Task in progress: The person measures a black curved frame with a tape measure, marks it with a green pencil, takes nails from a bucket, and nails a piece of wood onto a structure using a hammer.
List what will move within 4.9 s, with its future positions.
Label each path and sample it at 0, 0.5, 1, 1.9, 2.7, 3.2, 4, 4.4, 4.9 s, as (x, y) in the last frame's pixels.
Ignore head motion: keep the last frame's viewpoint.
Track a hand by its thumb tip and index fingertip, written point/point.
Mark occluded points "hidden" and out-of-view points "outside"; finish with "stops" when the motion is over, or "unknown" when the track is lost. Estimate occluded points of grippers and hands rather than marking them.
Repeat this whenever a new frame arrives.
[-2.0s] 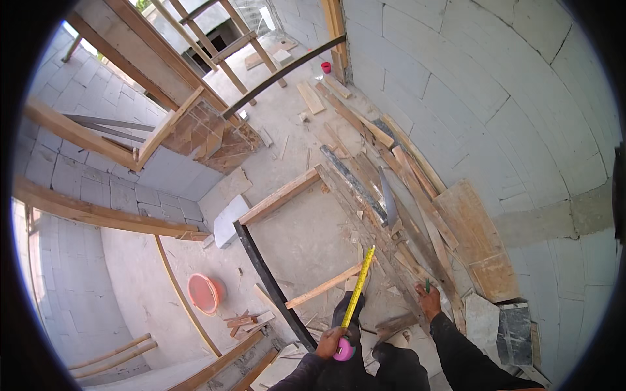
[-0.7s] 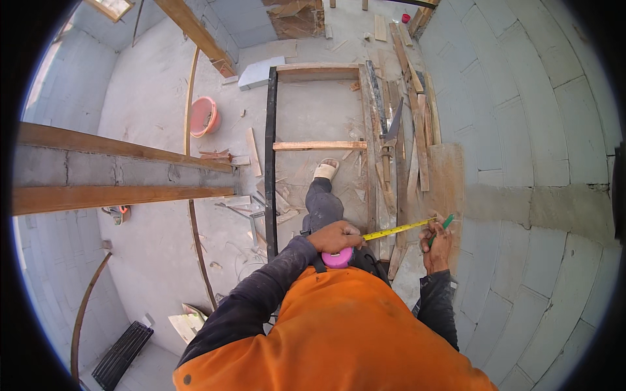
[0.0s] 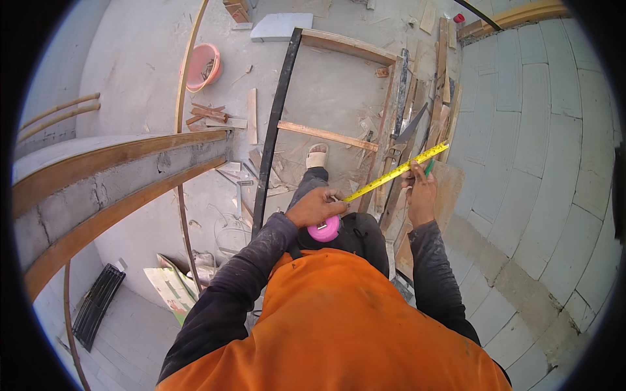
pink tape measure with yellow blade: (324, 228) (278, 240) (323, 207) (383, 186) (383, 186) (382, 189) (357, 189) stops
green pencil: (428, 169) (348, 108) (359, 135) (395, 129) (392, 145) (392, 146) (396, 170) (388, 172) (398, 177)
left hand: (345, 204)/(342, 212) (281, 213)/(286, 223) (324, 184)/(327, 192) (380, 173)/(383, 181) (379, 173)/(380, 182) (379, 175)/(382, 183) (357, 170)/(360, 180) stops
right hand: (413, 163)/(410, 166) (331, 110)/(333, 117) (350, 130)/(348, 137) (390, 129)/(392, 133) (386, 149)/(390, 152) (385, 149)/(389, 152) (396, 164)/(391, 168) (385, 168)/(385, 166) (395, 173)/(395, 172)

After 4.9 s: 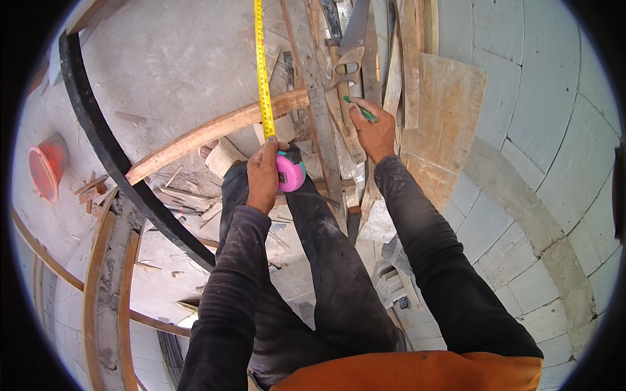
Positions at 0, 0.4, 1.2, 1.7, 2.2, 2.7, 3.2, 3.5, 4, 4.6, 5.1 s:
pink tape measure with yellow blade: (290, 171) (273, 191) (164, 233) (162, 216) (172, 202) (179, 202) (182, 198) (181, 199) (179, 202) (198, 238) (219, 273)
green pencil: (362, 110) (289, 31) (99, 84) (95, 87) (112, 176) (117, 191) (120, 191) (116, 192) (104, 160) (189, 182) (194, 187)
left hand: (271, 139)/(287, 151) (250, 158)/(268, 169) (146, 208)/(162, 213) (144, 194)/(161, 197) (148, 187)/(165, 190) (154, 186)/(172, 189) (156, 183)/(174, 185) (154, 185)/(172, 186) (153, 188)/(167, 185) (172, 231)/(176, 222) (196, 266)/(197, 257)
right hand: (353, 107)/(353, 102) (251, 25)/(265, 36) (93, 98)/(109, 92) (87, 101)/(106, 98) (105, 184)/(117, 169) (117, 198)/(117, 187) (122, 197)/(119, 187) (117, 198)/(116, 189) (86, 160)/(106, 153) (170, 189)/(184, 180) (180, 196)/(193, 187)

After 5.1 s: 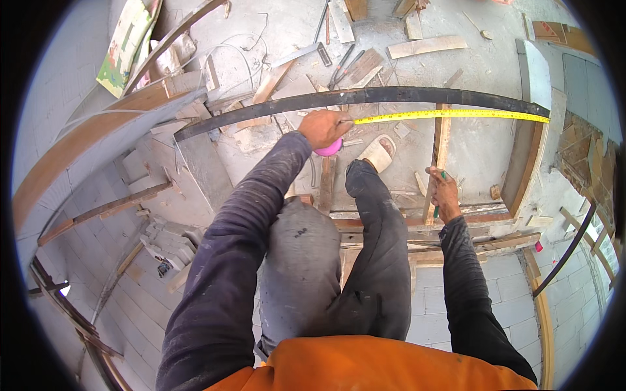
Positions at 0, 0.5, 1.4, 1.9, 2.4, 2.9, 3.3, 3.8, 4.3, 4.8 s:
pink tape measure with yellow blade: (329, 146) (259, 135) (253, 134) (253, 135) (254, 140) (256, 147) (257, 149) (253, 182) (203, 200) (149, 208)
green pencil: (440, 192) (412, 205) (328, 152) (313, 117) (311, 111) (310, 114) (325, 126) (412, 169) (407, 183) (292, 177)
left hand: (350, 126)/(348, 121) (277, 114)/(274, 115) (264, 114)/(259, 116) (264, 115)/(258, 118) (264, 119)/(259, 123) (267, 126)/(262, 127) (267, 130)/(262, 132) (259, 164)/(259, 164) (220, 185)/(220, 183) (163, 197)/(159, 200)
right hand: (433, 169)/(428, 173) (406, 186)/(402, 187) (330, 144)/(332, 149) (306, 118)/(312, 109) (305, 113)/(309, 105) (305, 114)/(310, 107) (316, 120)/(324, 121) (430, 130)/(426, 138) (436, 144)/(430, 137) (305, 135)/(306, 139)

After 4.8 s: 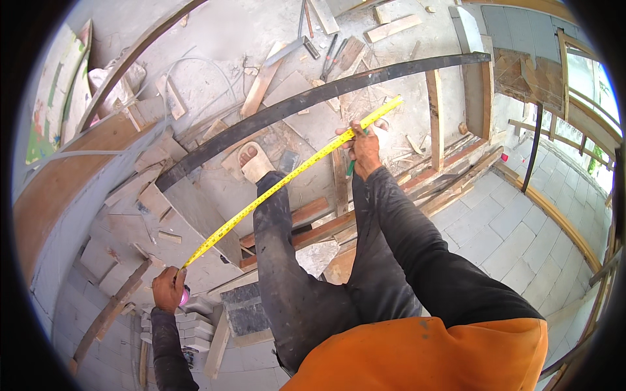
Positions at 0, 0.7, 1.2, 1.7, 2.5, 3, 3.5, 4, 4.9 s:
pink tape measure with yellow blade: (182, 295) (152, 238) (155, 225) (157, 224) (157, 223) (150, 230) (180, 262) (229, 241) (282, 146)
green pencil: (350, 168) (311, 150) (317, 145) (318, 144) (319, 143) (307, 149) (320, 190) (378, 167) (407, 107)
left hand: (182, 272)/(177, 279) (150, 216)/(147, 225) (151, 202)/(149, 211) (153, 202)/(150, 210) (152, 201)/(150, 210) (148, 206)/(145, 216) (177, 234)/(174, 245) (225, 210)/(217, 222) (283, 123)/(271, 135)
right hand: (355, 120)/(350, 125) (298, 109)/(295, 113) (301, 107)/(300, 111) (303, 106)/(301, 109) (303, 106)/(300, 109) (296, 111)/(291, 117) (308, 146)/(302, 154) (380, 123)/(371, 127) (405, 74)/(401, 78)

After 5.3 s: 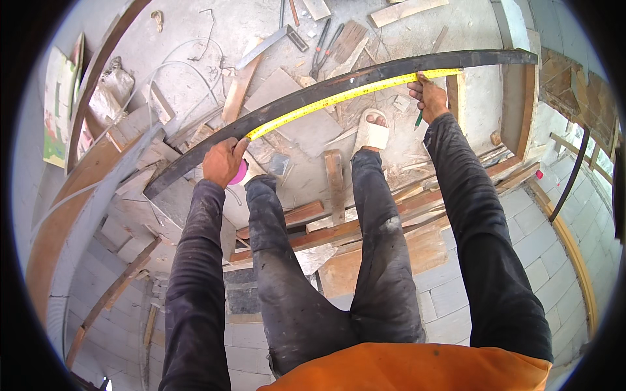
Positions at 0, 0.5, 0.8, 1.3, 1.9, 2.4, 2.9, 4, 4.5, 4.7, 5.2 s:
pink tape measure with yellow blade: (238, 171) (242, 170) (242, 169) (243, 168) (239, 174) (338, 197) (371, 162) (349, 131) (347, 130) (346, 131) (341, 129)
green pencil: (420, 118) (422, 119) (423, 118) (423, 119) (408, 121) (422, 138) (491, 85) (479, 76) (476, 75) (471, 76) (454, 116)
left hand: (246, 141)/(236, 153) (248, 140)/(238, 151) (248, 139)/(238, 150) (249, 138)/(239, 149) (244, 144)/(237, 156) (349, 164)/(332, 171) (375, 129)/(359, 140) (344, 101)/(327, 113) (346, 101)/(328, 112) (348, 101)/(331, 112) (351, 99)/(331, 111)
right hand: (418, 73)/(414, 79) (419, 73)/(416, 80) (419, 72)/(417, 79) (419, 73)/(417, 79) (415, 73)/(410, 81) (424, 118)/(411, 123) (486, 74)/(479, 79) (468, 65)/(463, 69) (466, 66)/(461, 69) (460, 68)/(456, 71) (444, 70)/(440, 72)

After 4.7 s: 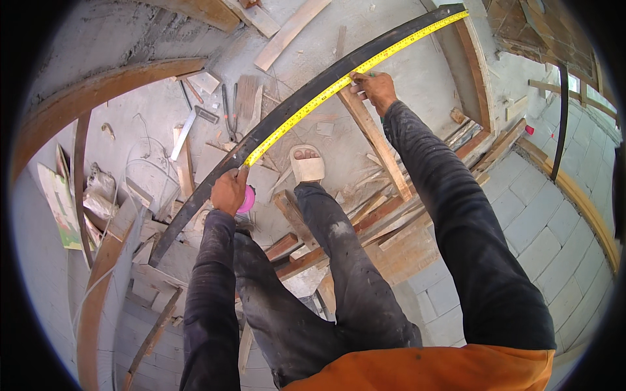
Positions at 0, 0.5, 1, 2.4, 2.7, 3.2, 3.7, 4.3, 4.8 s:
pink tape measure with yellow blade: (246, 199) (247, 196) (201, 242) (198, 240) (199, 239) (200, 240) (200, 239) (200, 240) (217, 251)
green pencil: (372, 76) (362, 132) (365, 126) (220, 215) (208, 214) (204, 216) (205, 213) (205, 211) (211, 216)
left hand: (246, 168)/(240, 180) (247, 166)/(240, 179) (199, 216)/(200, 224) (191, 220)/(193, 226) (191, 220)/(193, 224) (193, 221)/(195, 225) (193, 220)/(195, 225) (193, 221)/(195, 224) (212, 233)/(212, 236)
right hand: (352, 75)/(353, 80) (333, 88)/(333, 91) (337, 88)/(338, 88) (217, 208)/(228, 206) (204, 220)/(208, 209) (204, 222)/(201, 210) (203, 220)/(202, 207) stops

